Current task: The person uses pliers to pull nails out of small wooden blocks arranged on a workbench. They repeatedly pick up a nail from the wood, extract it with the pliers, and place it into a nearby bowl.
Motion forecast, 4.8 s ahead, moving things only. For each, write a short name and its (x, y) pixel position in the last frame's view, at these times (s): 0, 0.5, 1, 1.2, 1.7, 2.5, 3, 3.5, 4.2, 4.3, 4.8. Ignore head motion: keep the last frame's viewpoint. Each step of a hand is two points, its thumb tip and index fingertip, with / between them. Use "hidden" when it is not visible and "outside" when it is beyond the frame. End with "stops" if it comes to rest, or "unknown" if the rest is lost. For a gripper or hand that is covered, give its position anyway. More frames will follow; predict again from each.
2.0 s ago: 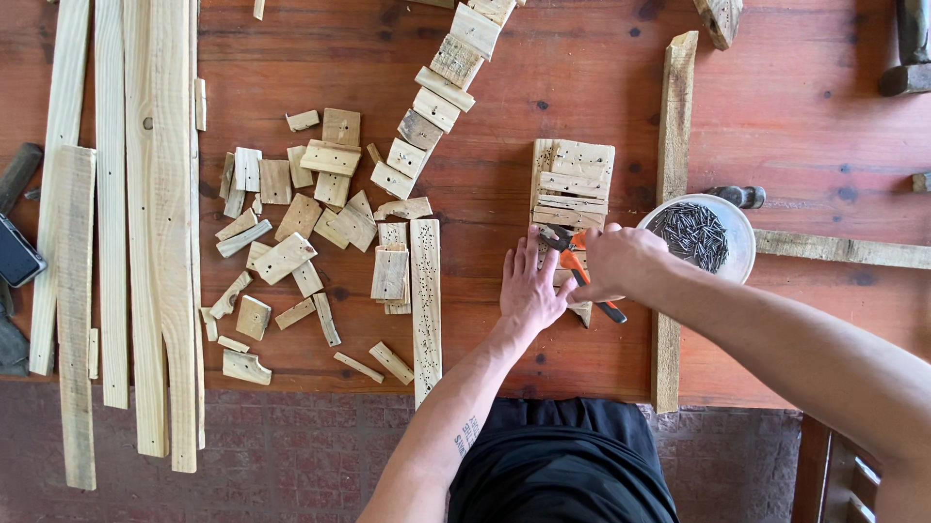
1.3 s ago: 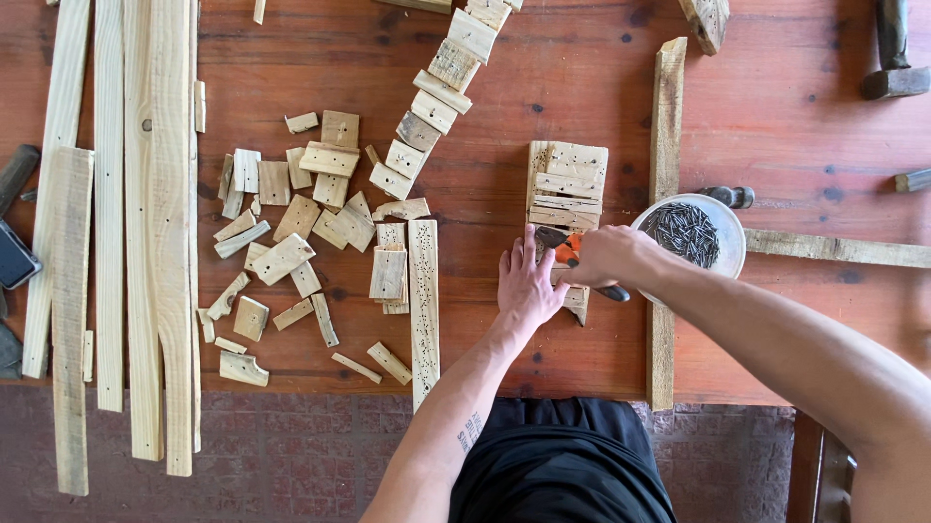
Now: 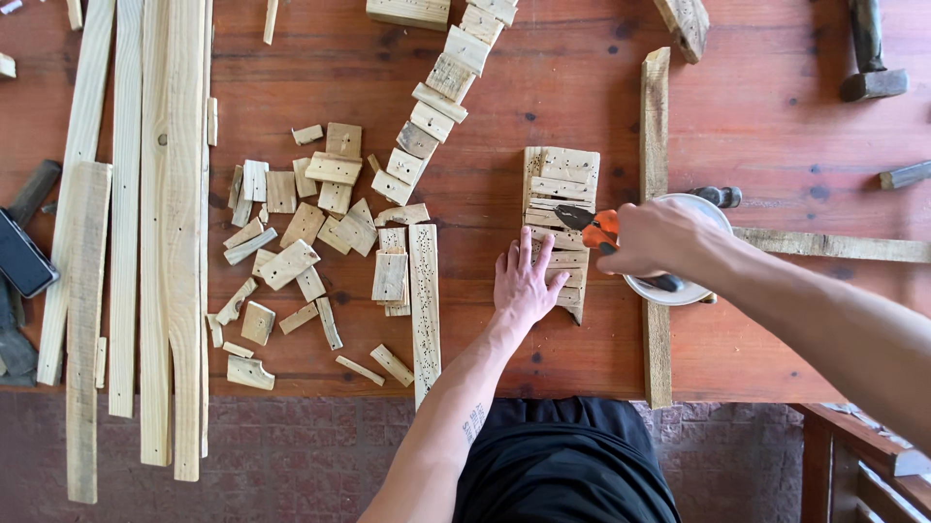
orange and black pliers: (604, 231) (690, 305) (684, 309) (660, 294) (607, 247) (593, 234) (593, 228) (595, 230) (611, 223) (606, 221) (602, 222)
right hand: (599, 271)/(630, 236) (702, 316)/(708, 315) (688, 336)/(693, 324) (667, 318)/(677, 301) (614, 266)/(631, 248) (602, 272)/(620, 225) (613, 244)/(619, 234) (621, 252)/(627, 237) (630, 231)/(641, 222) (626, 229)/(632, 220) (601, 230)/(605, 219)

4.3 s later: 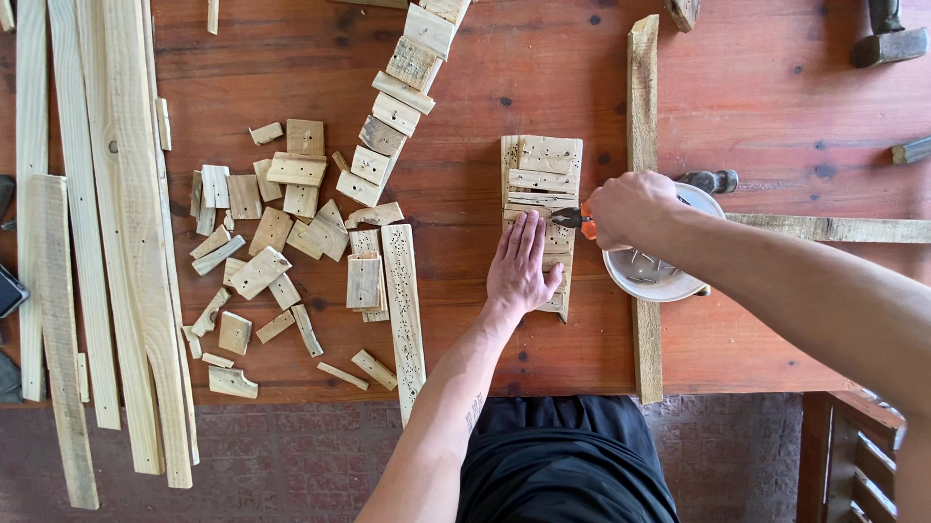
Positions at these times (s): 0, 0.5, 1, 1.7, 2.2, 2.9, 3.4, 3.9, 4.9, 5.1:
orange and black pliers: (586, 221) (583, 220) (580, 219) (559, 212) (578, 212) (582, 220) (582, 217) (573, 219) (581, 215) (583, 218)
right hand: (607, 230)/(615, 218) (582, 230)/(587, 216) (618, 239)/(603, 196) (593, 220)/(588, 206) (598, 209)/(604, 211) (606, 230)/(609, 210) (611, 229)/(611, 209) (599, 229)/(604, 217) (605, 231)/(614, 213) (602, 236)/(615, 218)

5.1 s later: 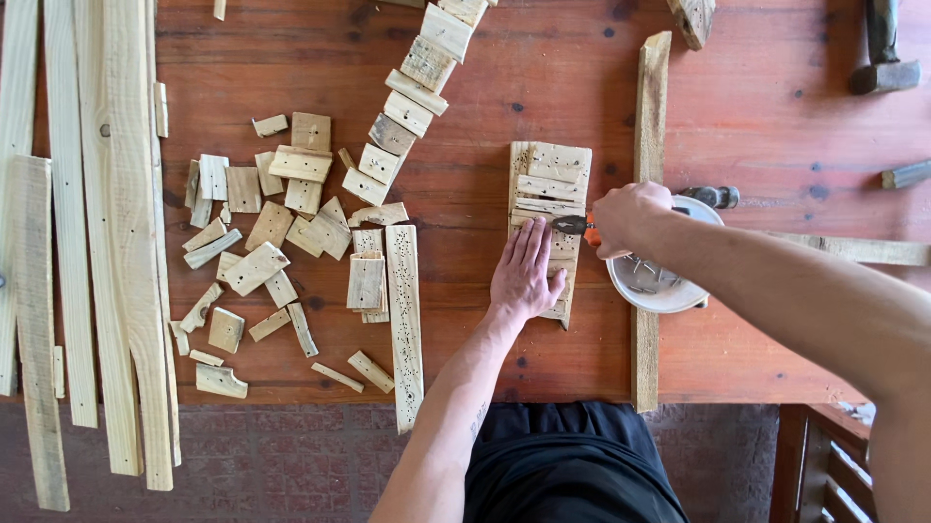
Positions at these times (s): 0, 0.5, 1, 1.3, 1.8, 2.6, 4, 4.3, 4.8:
orange and black pliers: (589, 228) (593, 242) (583, 231) (617, 228) (594, 232) (597, 258) (593, 250) (598, 249) (595, 239)
left hand: (562, 274)/(549, 227) (561, 275)/(547, 227) (560, 274)/(547, 228) (560, 275)/(548, 229) (561, 274)/(547, 228) (562, 273)/(549, 228) (577, 258)/(587, 283) (587, 252)/(601, 279) (581, 237)/(602, 260)
right hand: (608, 247)/(620, 230) (595, 276)/(614, 256) (608, 246)/(614, 234) (634, 253)/(648, 233) (615, 244)/(623, 233) (590, 257)/(600, 232) (669, 260)/(651, 235) (650, 266)/(688, 225) (654, 235)/(643, 230)

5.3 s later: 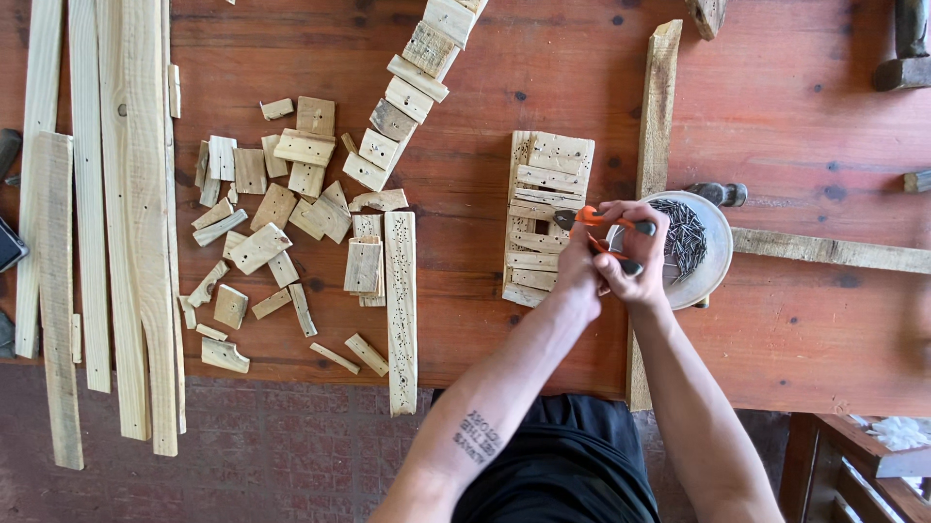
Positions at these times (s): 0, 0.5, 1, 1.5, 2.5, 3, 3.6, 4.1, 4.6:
orange and black pliers: (594, 228) (573, 212) (570, 217) (568, 224) (677, 216) (622, 217) (596, 213) (588, 216) (577, 224)
left hand: (582, 201)/(609, 237) (557, 254)/(541, 216) (558, 255)/(540, 216) (556, 255)/(537, 214) (562, 257)/(543, 214) stops
right hand: (594, 263)/(628, 215) (570, 206)/(586, 191) (569, 220)/(581, 203) (561, 237)/(581, 226) (709, 253)/(750, 243) (711, 202)/(672, 177) (648, 203)/(627, 183) (634, 208)/(618, 184) (631, 203)/(617, 179)

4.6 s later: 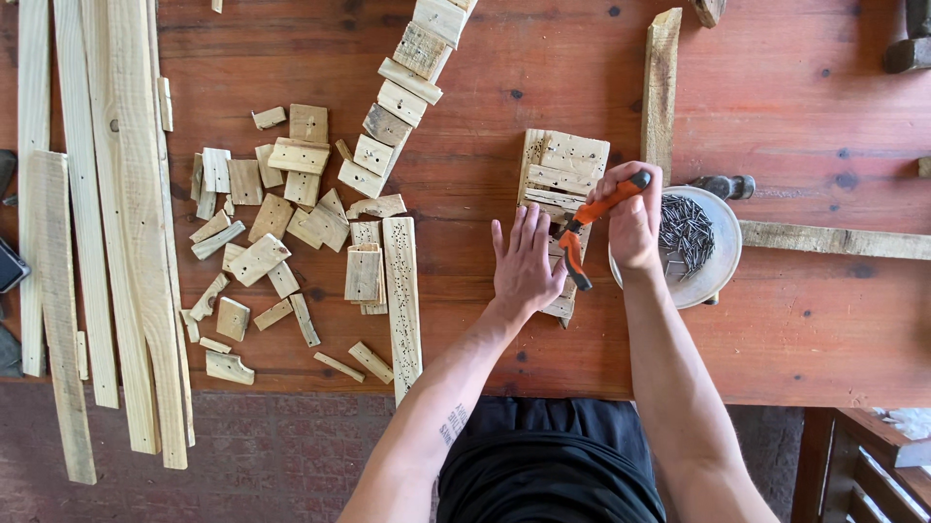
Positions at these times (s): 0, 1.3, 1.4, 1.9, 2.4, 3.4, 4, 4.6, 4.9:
orange and black pliers: (582, 222) (591, 213) (589, 213) (599, 216) (603, 216) (598, 222) (585, 241) (604, 227) (700, 192)
right hand: (638, 199)/(622, 175) (592, 209)/(618, 191) (578, 216)/(599, 197) (608, 193)/(635, 193) (612, 200)/(642, 200) (603, 212)/(624, 206) (573, 243)/(587, 228) (603, 229)/(631, 225) (713, 207)/(751, 213)

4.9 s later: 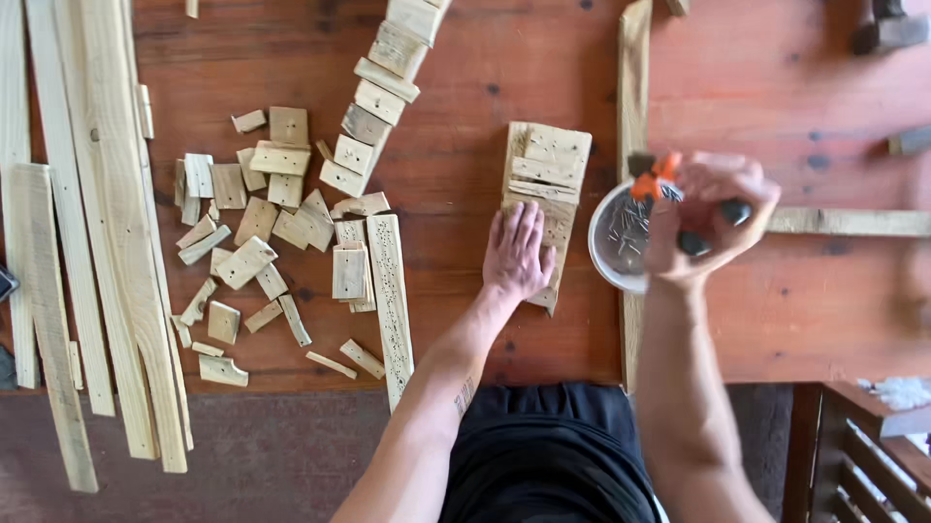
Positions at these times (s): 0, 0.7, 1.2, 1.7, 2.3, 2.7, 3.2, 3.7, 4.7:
orange and black pliers: (663, 182) (607, 192) (585, 196) (585, 198) (582, 200) (585, 197) (580, 205) (590, 199) (722, 236)
right hand: (676, 196)/(710, 199) (666, 158)/(636, 147) (628, 182)/(616, 152) (626, 194)/(615, 161) (630, 185)/(615, 155) (592, 196)/(631, 151) (592, 204)/(603, 189) (590, 184)/(629, 167) (727, 248)/(776, 197)

